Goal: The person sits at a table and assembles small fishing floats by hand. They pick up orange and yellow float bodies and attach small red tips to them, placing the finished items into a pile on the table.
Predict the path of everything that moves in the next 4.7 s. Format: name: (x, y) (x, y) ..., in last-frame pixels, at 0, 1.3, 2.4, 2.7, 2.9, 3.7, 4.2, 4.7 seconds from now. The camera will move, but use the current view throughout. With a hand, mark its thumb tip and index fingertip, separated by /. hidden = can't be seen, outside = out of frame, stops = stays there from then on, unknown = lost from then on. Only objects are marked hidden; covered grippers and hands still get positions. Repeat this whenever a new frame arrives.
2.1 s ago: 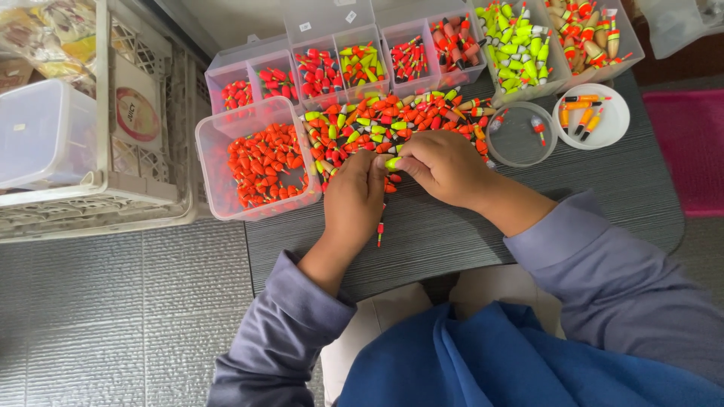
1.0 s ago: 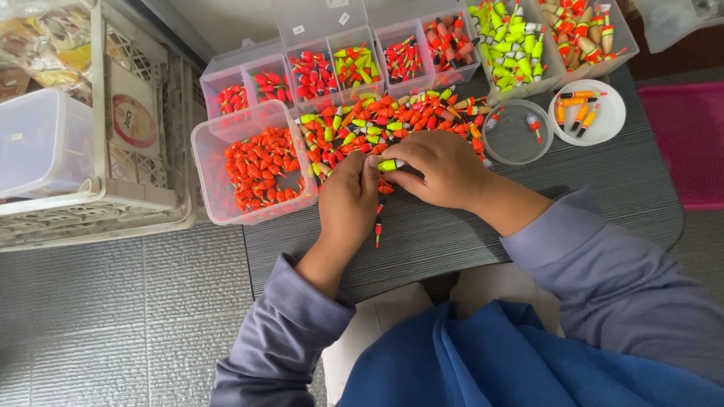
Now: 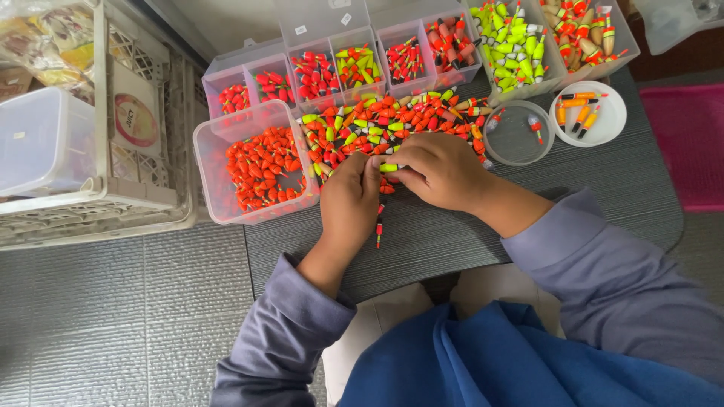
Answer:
orange fishing float: hidden (423, 148) (397, 166) stops
left hand: (373, 159)/(376, 177) (387, 166)/(386, 156) (392, 166)/(394, 163) (399, 173)/(392, 168) (390, 168)/(394, 164) (403, 174)/(393, 167) stops
right hand: (392, 171)/(389, 156) (430, 158)/(428, 139) (400, 156)/(388, 152) stops

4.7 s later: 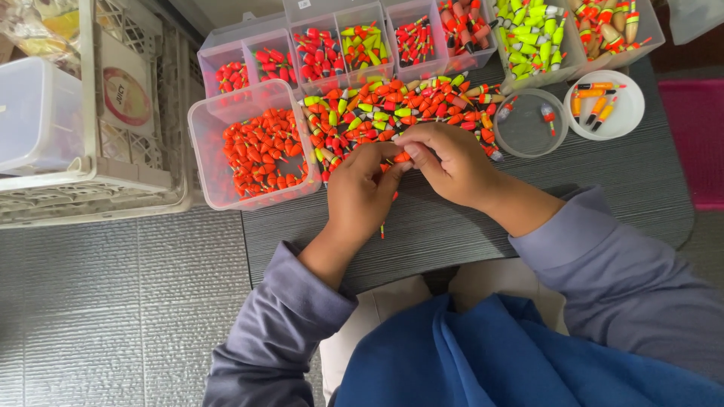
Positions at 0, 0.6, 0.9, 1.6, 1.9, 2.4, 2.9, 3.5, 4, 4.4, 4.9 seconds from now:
slim red and black float: (382, 228) (382, 228) (382, 228) (386, 229) (396, 222) (414, 209) hidden hidden hidden hidden hidden
left hand: (406, 161)/(400, 149) (404, 164)/(403, 150) (365, 154)/(365, 145) (384, 168)/(383, 150) (381, 167)/(385, 154) (378, 227)/(352, 216) (365, 223)/(359, 227) (399, 217)/(399, 217) stops
right hand: (410, 144)/(398, 136) (409, 144)/(396, 139) (398, 157)/(390, 134) (385, 186)/(394, 174) (385, 216)/(386, 208) (441, 185)/(434, 171) (423, 176)/(415, 163) (403, 210)/(402, 198) (408, 207)/(405, 202) (408, 211)/(407, 201) (408, 213)/(410, 205)

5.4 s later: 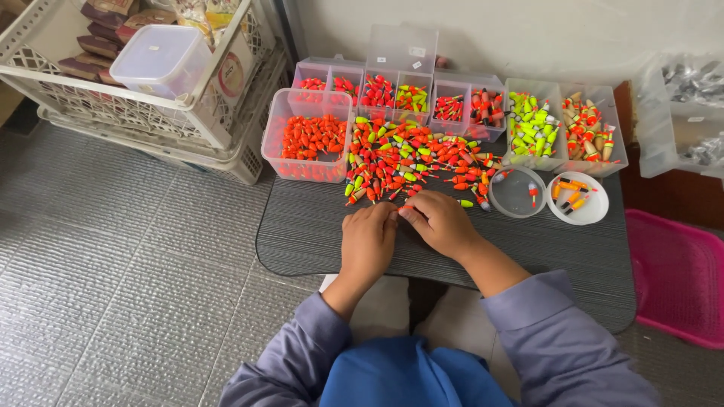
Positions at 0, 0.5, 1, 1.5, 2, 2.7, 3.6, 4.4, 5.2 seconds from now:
left hand: (393, 214)/(396, 216) (391, 212)/(394, 218) (390, 211)/(394, 219) (393, 214)/(397, 220) (393, 209)/(397, 218) (331, 158)/(332, 162) (394, 211)/(394, 211) stops

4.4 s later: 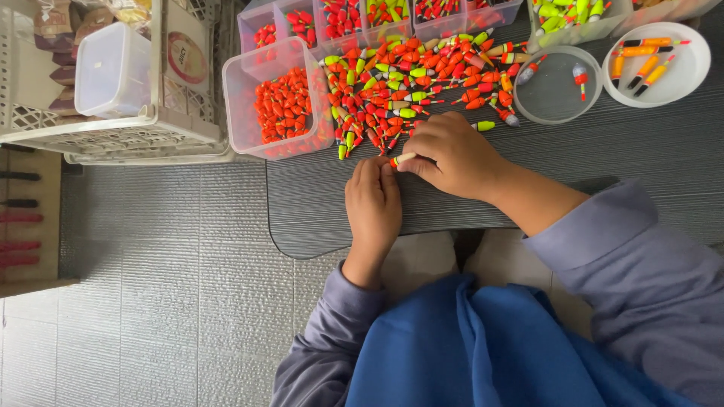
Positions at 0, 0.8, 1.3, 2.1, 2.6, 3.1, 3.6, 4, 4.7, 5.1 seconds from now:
left hand: (384, 165)/(390, 168) (384, 165)/(392, 169) (382, 166)/(391, 169) (386, 167)/(395, 172) (384, 168)/(395, 177) (383, 167)/(394, 175) (381, 167)/(392, 176) (384, 166)/(394, 175) (398, 169)/(391, 157) (398, 170)/(391, 159)
right hand: (399, 164)/(402, 154) (399, 166)/(402, 152) (399, 163)/(402, 151) (401, 166)/(425, 165) (400, 168)/(410, 161) (401, 163)/(406, 157) (403, 163)/(403, 154) (400, 163)/(400, 154) outside (468, 107)/(471, 84)

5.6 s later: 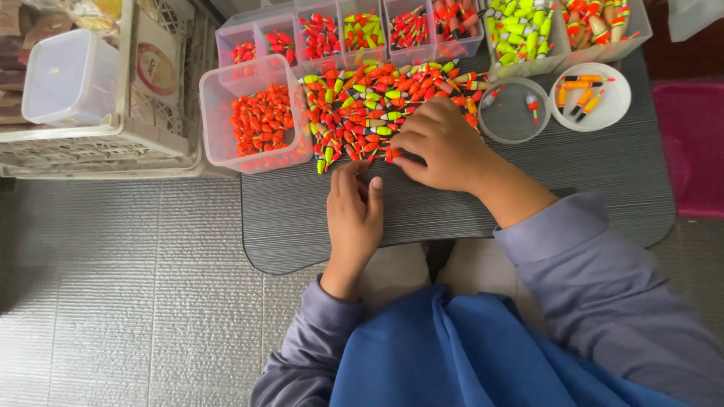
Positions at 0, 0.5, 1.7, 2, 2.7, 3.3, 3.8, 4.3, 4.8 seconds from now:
orange fishing float: (393, 155) (382, 175) (381, 171) (383, 171) (382, 169) (383, 170) (384, 170) hidden hidden
left hand: (373, 180)/(366, 166) (369, 179)/(377, 185) (372, 177)/(381, 181) (372, 178)/(381, 181) (373, 177)/(380, 177) (372, 176)/(379, 176) (375, 176)/(379, 175) (377, 183)/(383, 179) (274, 141)/(269, 135)
right hand: (392, 158)/(393, 144) (376, 182)/(378, 170) (378, 170)/(380, 169) (376, 174)/(377, 169) (376, 181)/(375, 161) (379, 178)/(376, 161) (379, 177)/(374, 163) (379, 173)/(398, 178) (395, 158)/(401, 148)

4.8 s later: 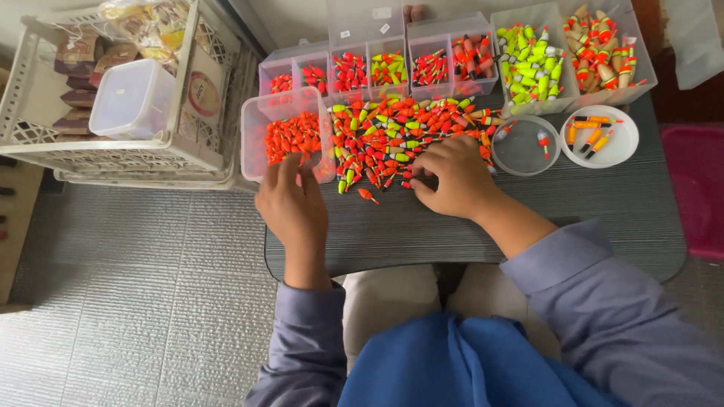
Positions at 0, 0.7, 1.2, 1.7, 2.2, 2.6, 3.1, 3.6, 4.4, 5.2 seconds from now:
left hand: (304, 163)/(301, 157) (393, 195)/(393, 187) (398, 193)/(397, 191) (394, 192)/(396, 191) (399, 193)/(398, 194) stops
right hand: (412, 183)/(418, 175) (402, 187)/(400, 182) (403, 191)/(404, 191) (403, 184)/(407, 193) stops

